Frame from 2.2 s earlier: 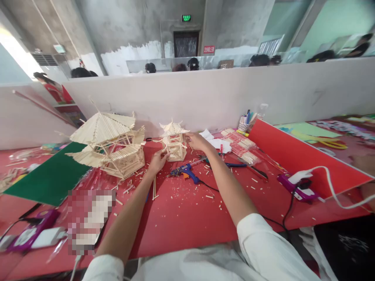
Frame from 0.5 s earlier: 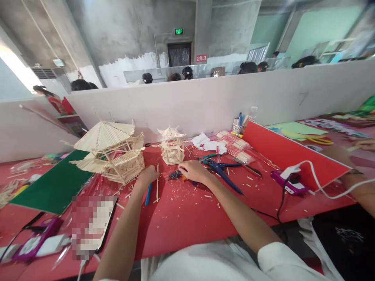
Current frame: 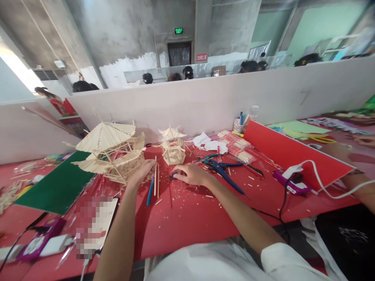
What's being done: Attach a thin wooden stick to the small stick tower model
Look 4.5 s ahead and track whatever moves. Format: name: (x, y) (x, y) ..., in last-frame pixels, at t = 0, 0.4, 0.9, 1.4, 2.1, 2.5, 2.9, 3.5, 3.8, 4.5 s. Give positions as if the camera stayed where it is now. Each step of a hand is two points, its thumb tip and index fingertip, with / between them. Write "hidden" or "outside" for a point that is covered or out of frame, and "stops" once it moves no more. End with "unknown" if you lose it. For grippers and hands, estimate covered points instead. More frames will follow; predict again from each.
thin wooden stick: (155, 176) (164, 170) (175, 159) (175, 156) (178, 147) stops
left hand: (157, 163)/(154, 167) (159, 164)/(158, 164) (160, 160)/(159, 161) (160, 160)/(157, 160) (157, 152)/(161, 150) (157, 153)/(162, 152) stops
right hand: (174, 177)/(171, 173) (172, 186)/(165, 181) (192, 159)/(187, 159) (192, 155)/(189, 156) (193, 145)/(191, 146) stops

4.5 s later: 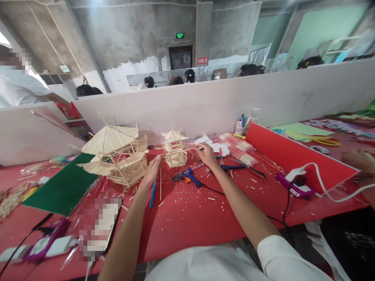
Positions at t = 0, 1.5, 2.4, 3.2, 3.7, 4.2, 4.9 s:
thin wooden stick: (180, 150) (180, 151) (180, 150) (182, 151) (184, 162) (182, 158) (180, 154)
left hand: (160, 155)/(166, 155) (160, 155)/(166, 154) (161, 155)/(166, 155) (165, 161)/(165, 158) (171, 168)/(169, 166) (169, 164)/(169, 162) (169, 163)/(167, 158)
right hand: (195, 147)/(194, 149) (196, 149)/(194, 149) (196, 149)/(194, 149) (202, 147)/(201, 148) (203, 158)/(203, 158) (199, 155)/(197, 156) (195, 152)/(194, 153)

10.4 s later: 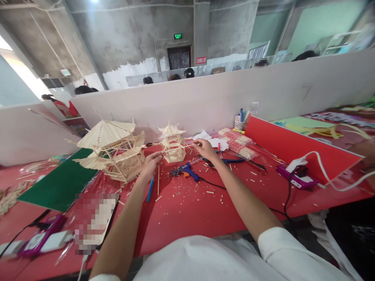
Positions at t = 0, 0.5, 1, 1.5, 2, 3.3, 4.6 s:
left hand: (164, 156)/(164, 153) (164, 156)/(164, 153) (164, 156)/(164, 154) (164, 157)/(164, 154) (163, 157)/(164, 154) (164, 157)/(164, 154) (172, 161)/(173, 160)

